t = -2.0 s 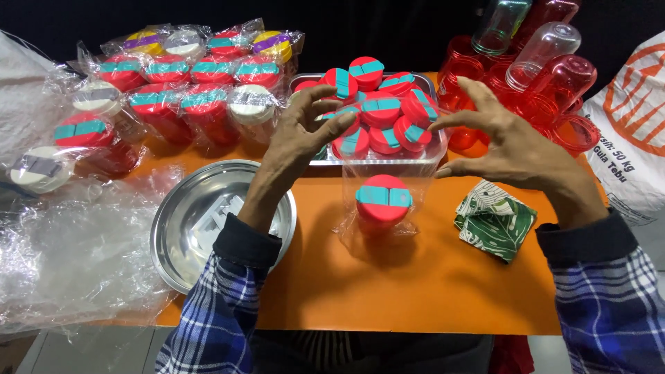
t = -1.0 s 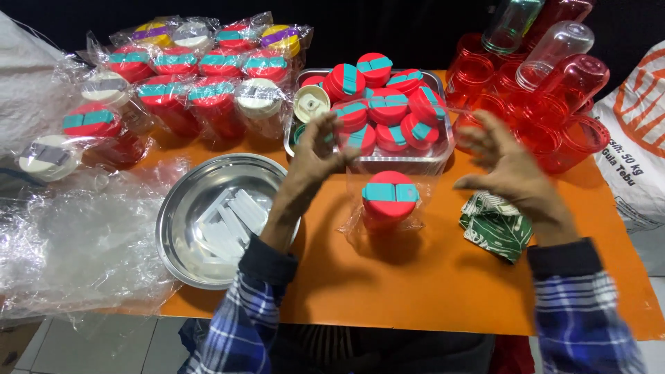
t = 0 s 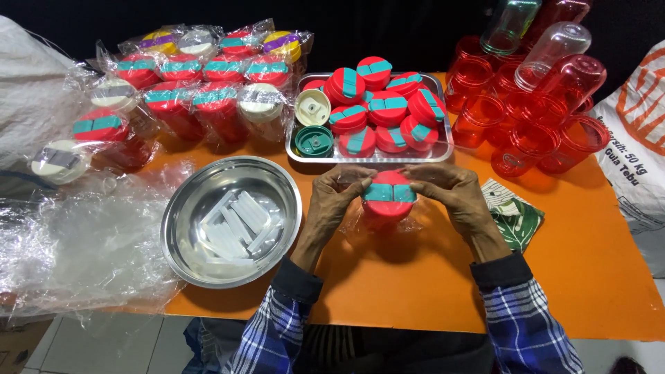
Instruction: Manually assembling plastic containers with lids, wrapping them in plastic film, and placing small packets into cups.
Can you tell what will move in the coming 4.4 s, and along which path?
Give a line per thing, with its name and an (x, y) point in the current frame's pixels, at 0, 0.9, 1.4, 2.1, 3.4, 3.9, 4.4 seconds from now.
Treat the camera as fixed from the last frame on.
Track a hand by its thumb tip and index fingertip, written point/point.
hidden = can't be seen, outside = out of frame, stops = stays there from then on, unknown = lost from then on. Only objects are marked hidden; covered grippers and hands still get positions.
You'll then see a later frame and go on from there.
clear plastic wrapping bag: (390, 191) (393, 209) (411, 210) (410, 207) (391, 199) (376, 198) (375, 199)
left hand: (374, 178)/(372, 166) (372, 168)/(370, 191) (388, 224)/(392, 172) (373, 222)/(389, 173) (373, 222)/(392, 160) (369, 226)/(345, 165) (357, 211)/(346, 204)
right hand: (408, 187)/(410, 167) (423, 195)/(418, 202) (429, 190)/(419, 184) (409, 222)/(411, 219) (370, 227)/(392, 157) (375, 222)/(400, 169) (377, 226)/(408, 169)

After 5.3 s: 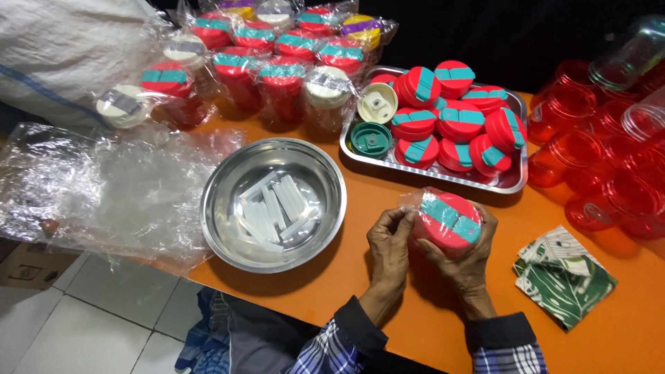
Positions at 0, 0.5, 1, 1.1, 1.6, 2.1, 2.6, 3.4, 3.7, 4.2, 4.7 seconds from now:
red cup with red and teal lid: (446, 224) (444, 220) (445, 218) (445, 216) (439, 218) (440, 218) (450, 213) (227, 94) (213, 96) (214, 103) (214, 103)
clear plastic wrapping bag: (433, 217) (431, 213) (445, 207) (446, 206) (439, 215) (438, 216) (445, 210) (224, 92) (212, 94) (213, 101) (214, 101)
left hand: (413, 213)/(412, 212) (417, 264)/(383, 237) (476, 260)/(426, 193) (473, 262)/(428, 187) (431, 252)/(449, 188) (429, 246)/(438, 186) (424, 242)/(425, 179) (200, 74)/(195, 70) (192, 81)/(185, 87) (201, 93)/(188, 94) (205, 93)/(190, 94)
right hand: (418, 244)/(471, 208) (418, 235)/(473, 207) (408, 239)/(473, 220) (398, 255)/(468, 233) (423, 247)/(479, 182) (427, 254)/(447, 182) (439, 250)/(460, 181) (211, 113)/(225, 57) (192, 113)/(216, 70) (206, 122)/(223, 91) (212, 123)/(224, 88)

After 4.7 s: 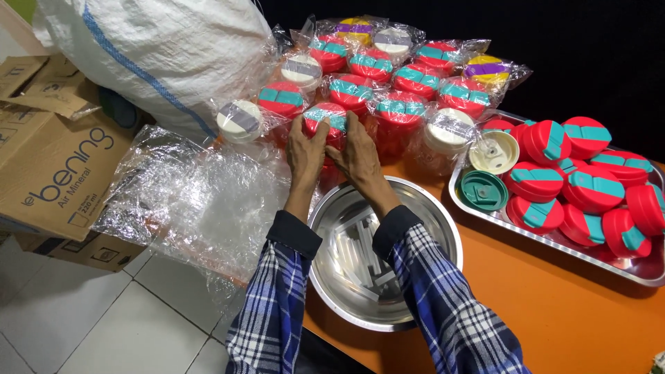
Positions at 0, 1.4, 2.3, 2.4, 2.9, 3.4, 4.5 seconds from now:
clear plastic wrapping bag: (325, 126) (327, 131) (332, 143) stops
translucent red cup: outside outside outside outside outside outside (640, 317)
left hand: (327, 120)/(305, 116) (324, 115)/(297, 132) (446, 195)/(433, 182) (492, 227)/(487, 216) outside outside outside/(622, 265)
right hand: (322, 149)/(342, 116) (332, 164)/(359, 132) (469, 229)/(472, 234) (496, 252)/(498, 264) outside outside outside

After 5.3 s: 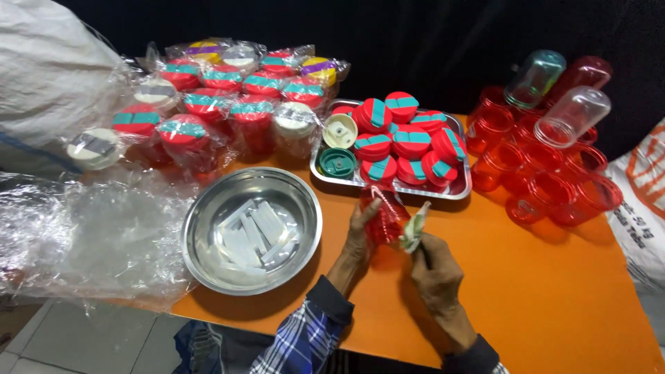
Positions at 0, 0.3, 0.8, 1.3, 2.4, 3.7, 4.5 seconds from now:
translucent red cup: (383, 215) (383, 207) (384, 217) (387, 225) (384, 223) (390, 230) (386, 225)
green and white leaf-print cloth: (415, 229) (391, 222) (385, 243) (384, 243) (392, 234) (395, 237) (389, 235)
left hand: (378, 199)/(380, 198) (378, 202)/(369, 193) (377, 202)/(375, 197) (375, 205)/(377, 200) (365, 200)/(370, 208) (382, 205)/(378, 204) (373, 203)/(377, 202)
right hand: (417, 246)/(419, 238) (383, 235)/(381, 228) (371, 255)/(371, 243) (374, 254)/(363, 217) (376, 269)/(381, 263) (388, 261)/(377, 225) (377, 262)/(369, 234)

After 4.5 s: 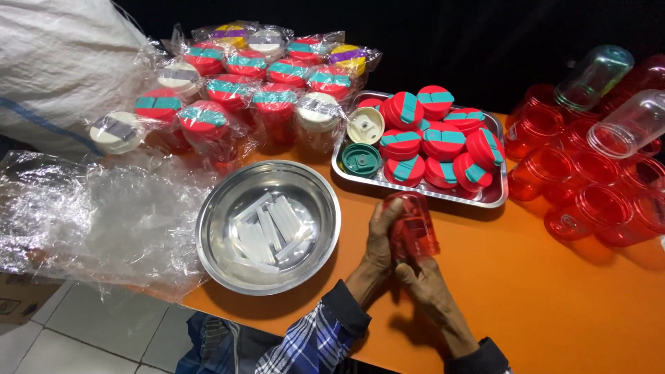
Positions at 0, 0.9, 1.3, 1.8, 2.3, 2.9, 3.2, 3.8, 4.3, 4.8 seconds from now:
translucent red cup: (412, 226) (407, 220) (400, 214) (417, 237) (421, 238) (408, 220) (422, 227) (404, 218) (407, 224) (421, 228)
green and white leaf-print cloth: (412, 237) (415, 256) (493, 238) (444, 212) (452, 215) (430, 229) (455, 220) (422, 223) (434, 215) (459, 212)
left hand: (400, 202)/(403, 201) (402, 200)/(403, 196) (388, 194)/(391, 190) (418, 214)/(425, 211) (423, 217)/(431, 213) (403, 206)/(406, 205) (421, 211)/(420, 208) (406, 205)/(410, 198) (406, 206)/(412, 204) (418, 217)/(421, 209)
right hand: (400, 266)/(392, 234) (394, 257)/(398, 252) (509, 246)/(509, 231) (439, 240)/(440, 209) (445, 239)/(447, 208) (427, 254)/(420, 246) (439, 237)/(422, 242) (425, 246)/(426, 216) (432, 239)/(438, 208) (439, 231)/(445, 205)

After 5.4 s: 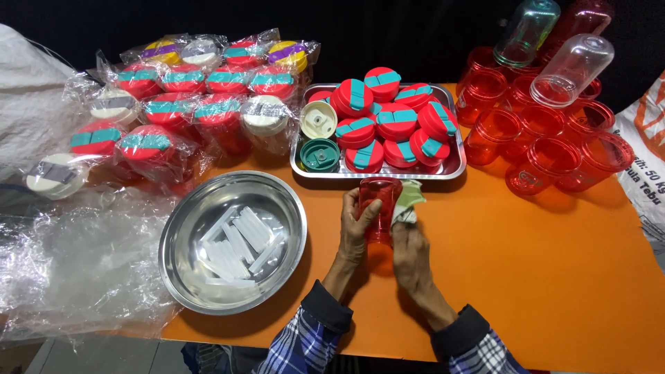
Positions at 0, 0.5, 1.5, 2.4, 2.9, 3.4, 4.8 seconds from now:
translucent red cup: (378, 210) (378, 210) (397, 235) (376, 208) (399, 213) (482, 206) (490, 198)
green and white leaf-print cloth: (407, 203) (406, 201) (416, 183) (487, 262) (514, 259) stops
left hand: (378, 200)/(373, 187) (381, 200)/(372, 186) (396, 215)/(411, 216) (364, 193)/(367, 186) (373, 198)/(391, 197) (400, 209)/(411, 207) (356, 192)/(351, 167)
right hand: (395, 225)/(394, 207) (398, 222)/(391, 221) (427, 200)/(412, 205) (513, 244)/(515, 250) (403, 257)/(459, 203) (452, 213)/(522, 190) (375, 179)/(387, 160)

